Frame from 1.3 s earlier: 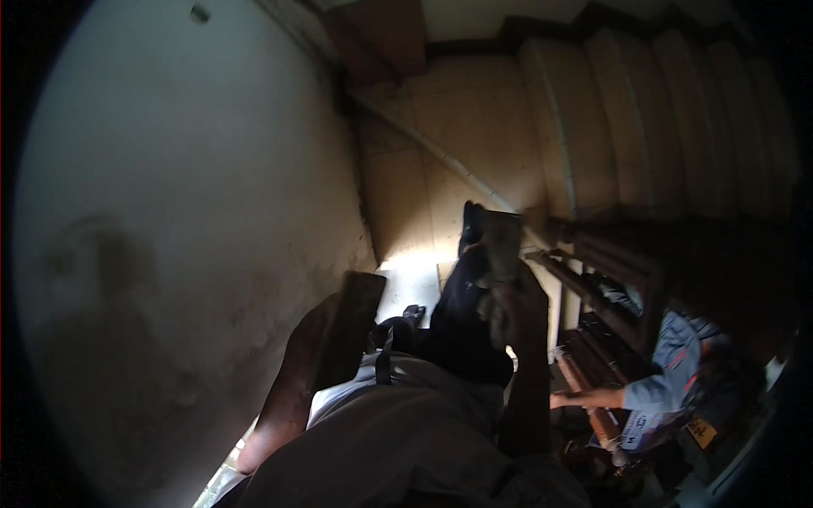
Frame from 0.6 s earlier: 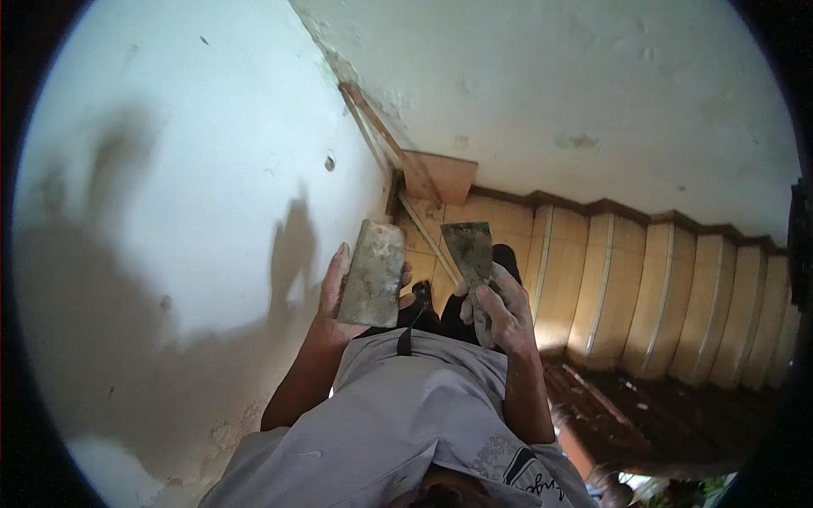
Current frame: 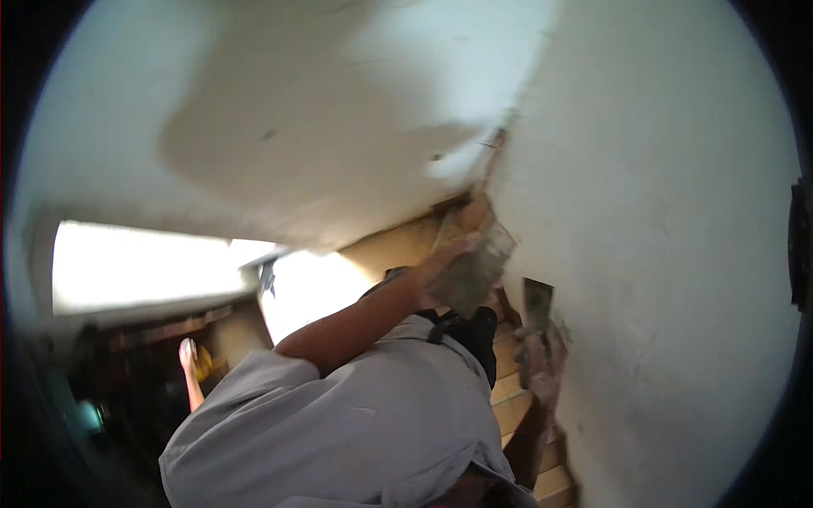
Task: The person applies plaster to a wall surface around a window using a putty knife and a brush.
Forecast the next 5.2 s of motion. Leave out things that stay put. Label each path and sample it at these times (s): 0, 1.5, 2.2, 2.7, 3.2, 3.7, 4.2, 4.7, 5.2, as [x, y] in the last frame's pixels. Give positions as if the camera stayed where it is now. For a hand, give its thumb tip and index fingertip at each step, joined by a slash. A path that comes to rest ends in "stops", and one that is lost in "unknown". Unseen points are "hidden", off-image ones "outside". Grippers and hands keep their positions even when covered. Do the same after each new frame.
rectangular plastering trowel: [473, 269] [449, 399] [511, 473] [531, 497] [550, 491] [545, 498] [554, 506] [551, 494] [546, 492]
rusty putty knife: [537, 317] [544, 311] [562, 352] [559, 374] [561, 380] [562, 387] [566, 396] [563, 404] [560, 403]
left hand: [472, 230]/[499, 247] [409, 390]/[455, 366] [488, 480]/[515, 444] [523, 507]/[537, 473] [544, 499]/[553, 472] [539, 505]/[550, 480] outside/[560, 491] [548, 499]/[556, 480] [543, 497]/[551, 479]
right hand: [535, 341]/[537, 324] [545, 327]/[547, 312] [564, 370]/[565, 367] [565, 391]/[566, 386] [566, 394]/[569, 391] [566, 400]/[568, 396] [568, 409]/[571, 405] [560, 414]/[563, 411] [556, 411]/[558, 407]

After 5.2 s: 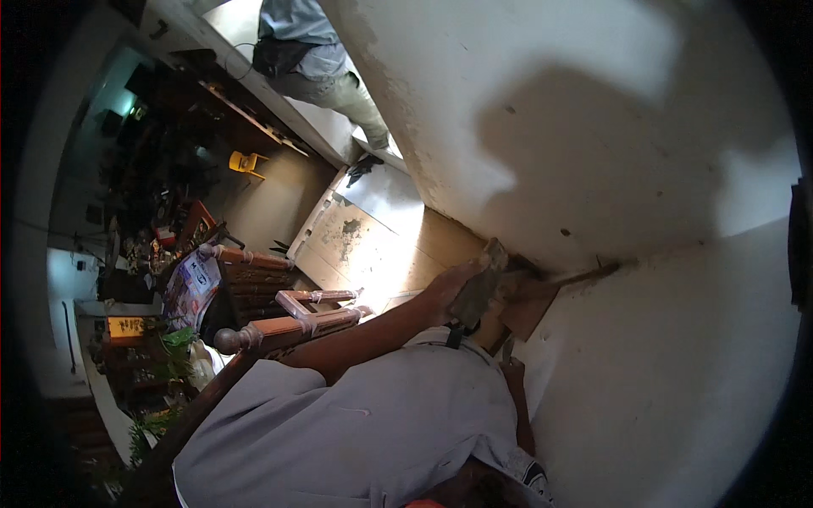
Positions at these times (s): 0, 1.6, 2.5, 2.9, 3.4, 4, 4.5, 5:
rectangular plastering trowel: [476, 286] [440, 222] [410, 197] [411, 195] [390, 195] [308, 187] [315, 145] [324, 118]
rusty putty knife: [507, 352] [468, 252] [454, 226] [445, 190] [427, 178] [389, 156] [375, 134] [386, 119]
left hand: [480, 255]/[494, 272] [420, 188]/[445, 201] [389, 175]/[413, 178] [385, 185]/[404, 177] [372, 180]/[391, 181] [288, 184]/[303, 176] [300, 138]/[312, 135] [321, 109]/[330, 112]
right hand: [498, 355]/[500, 359] [469, 257]/[463, 235] [463, 217]/[464, 230] [450, 200]/[443, 179] [432, 182]/[429, 176] [398, 163]/[399, 156] [379, 142]/[383, 136] [381, 126]/[389, 125]

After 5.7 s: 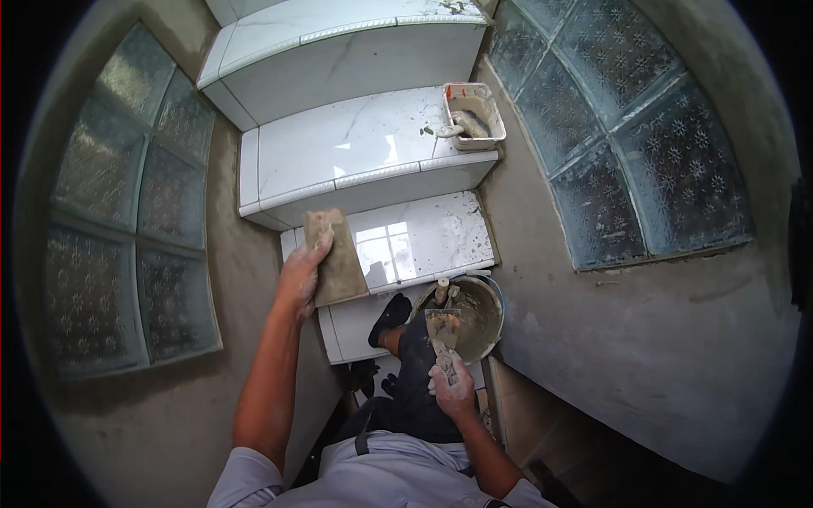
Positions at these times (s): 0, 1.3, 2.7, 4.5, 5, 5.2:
rectangular plastering trowel: [334, 257] [359, 19] [470, 25] [434, 75] [447, 63] [449, 55]
rusty putty knife: [443, 340] [505, 242] [562, 164] [433, 62] [439, 54] [444, 44]
wide black-bristled paintbrush: [465, 124] [465, 124] [465, 124] [478, 119] [502, 108] [509, 86]
left hand: [326, 233]/[335, 235] [358, 1]/[353, 12] [496, 3]/[495, 35] [448, 61]/[452, 74] [457, 52]/[461, 67] [462, 40]/[464, 57]
right hand: [435, 368]/[438, 360] [478, 247]/[496, 252] [519, 155]/[559, 173] [464, 132]/[481, 138] [494, 110]/[507, 120] [511, 94]/[516, 106]

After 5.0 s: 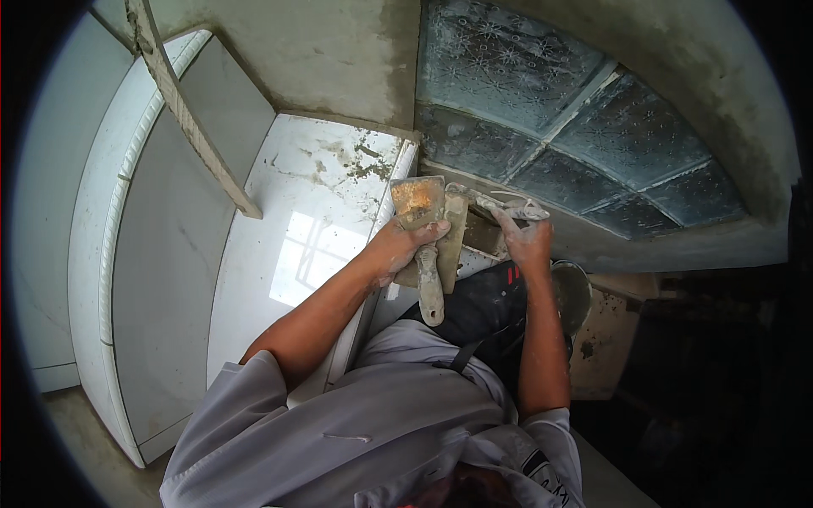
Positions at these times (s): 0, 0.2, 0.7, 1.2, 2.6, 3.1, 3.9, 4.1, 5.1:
rectangular plastering trowel: [446, 239] [436, 228] [442, 232] [442, 229] [422, 223] [423, 221] [425, 233] [440, 237] [488, 255]
rusty putty knife: [423, 235] [412, 220] [418, 225] [419, 223] [396, 217] [396, 217] [401, 225] [422, 228] [466, 265]
wide black-bristled paintbrush: [506, 208] [519, 206] [511, 228] [586, 111] [741, 227] [749, 266] [756, 226] [739, 216] [421, 128]
left hand: [451, 225]/[447, 219] [431, 203]/[437, 207] [437, 204]/[438, 204] [438, 205]/[439, 205] [417, 204]/[413, 201] [418, 204]/[413, 199] [425, 214]/[417, 204] [446, 222]/[435, 213] [475, 276]/[463, 261]
right hand: [498, 213]/[509, 206] [525, 208]/[531, 209] [515, 230]/[521, 230] [601, 175]/[618, 135] [741, 259]/[747, 245] [747, 293]/[751, 286] [750, 220]/[759, 224] [724, 243]/[744, 241] [432, 151]/[421, 135]

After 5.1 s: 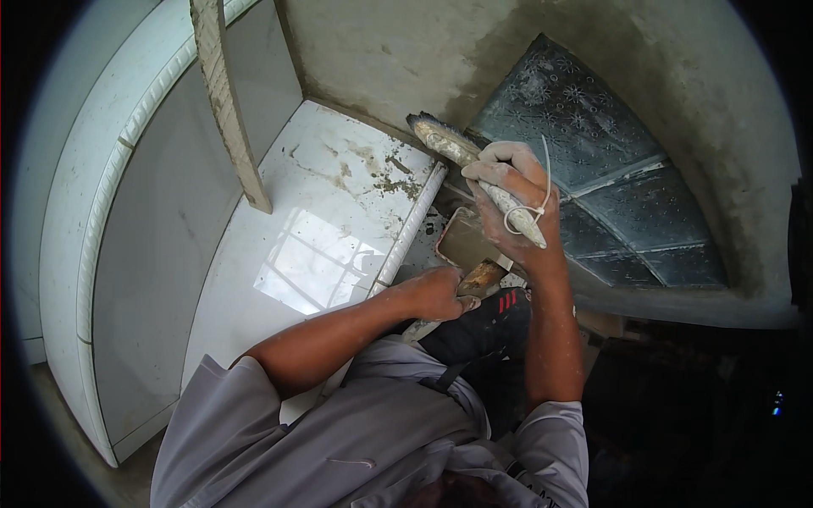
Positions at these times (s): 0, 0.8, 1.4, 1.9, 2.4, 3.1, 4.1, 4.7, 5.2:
rectangular plastering trowel: [489, 284] [479, 294] [475, 296] [474, 292] [469, 299] [469, 297] [456, 295] [452, 293] [445, 292]
rusty putty knife: [466, 291] [461, 291] [457, 294] [454, 291] [454, 296] [455, 295] [442, 292] [439, 289] [437, 287]
wide black-bristled paintbrush: [467, 161] [534, 214] [515, 192] [494, 196] [485, 201] [484, 197] [633, 220] [587, 228] [549, 223]
left hand: [475, 303]/[462, 286] [469, 307]/[459, 288] [459, 310]/[450, 291] [455, 307]/[445, 290] [455, 311]/[446, 291] [456, 311]/[446, 290] [444, 307]/[441, 286] [442, 303]/[442, 282] [439, 301]/[440, 281]
right hand: [474, 187]/[472, 172] [542, 236]/[552, 226] [522, 218]/[530, 210] [501, 214]/[507, 206] [490, 218]/[494, 209] [491, 230]/[493, 202] [634, 249]/[651, 247] [588, 249]/[600, 246] [542, 245]/[554, 231]

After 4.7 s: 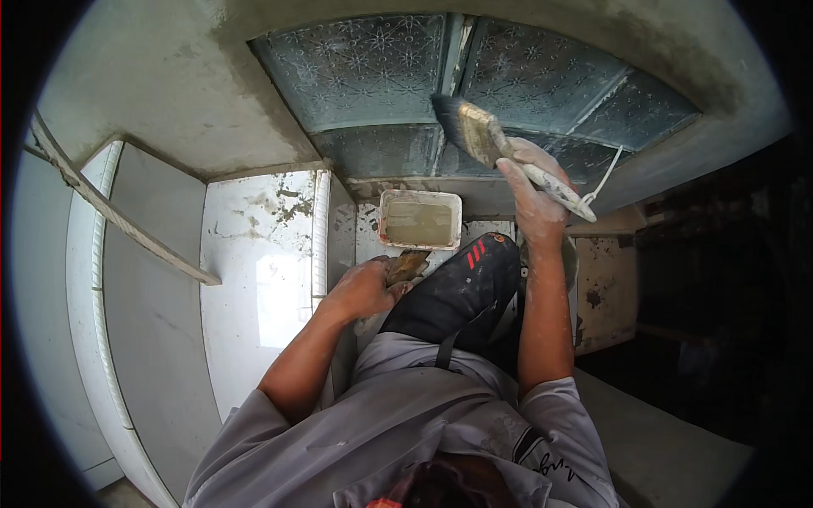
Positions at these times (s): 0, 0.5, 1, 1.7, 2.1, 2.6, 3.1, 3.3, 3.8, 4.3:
rectangular plastering trowel: [412, 273] [405, 275] [416, 276] [401, 263] [403, 265] [401, 264] [395, 262] [396, 259] [394, 256] [389, 257]
rusty putty knife: [398, 276] [395, 274] [399, 275] [386, 266] [383, 269] [382, 267] [383, 264] [380, 263] [377, 261] [373, 260]
wide black-bristled paintbrush: [492, 144] [456, 161] [514, 152] [652, 157] [569, 127] [565, 165] [624, 159] [640, 145] [643, 138] [601, 160]
left hand: [405, 287]/[399, 267] [401, 287]/[397, 268] [403, 287]/[401, 267] [400, 278]/[398, 261] [398, 278]/[398, 261] [398, 278]/[397, 261] [399, 277]/[397, 263] [397, 273]/[393, 260] [394, 272]/[391, 260] [391, 270]/[386, 260]
right hand: [506, 164]/[517, 154] [464, 186]/[464, 166] [523, 176]/[530, 164] [624, 164]/[635, 161] [536, 149]/[541, 147] [531, 189]/[540, 183] [597, 163]/[606, 160] [606, 155]/[620, 147] [611, 143]/[622, 137] [574, 168]/[578, 165]

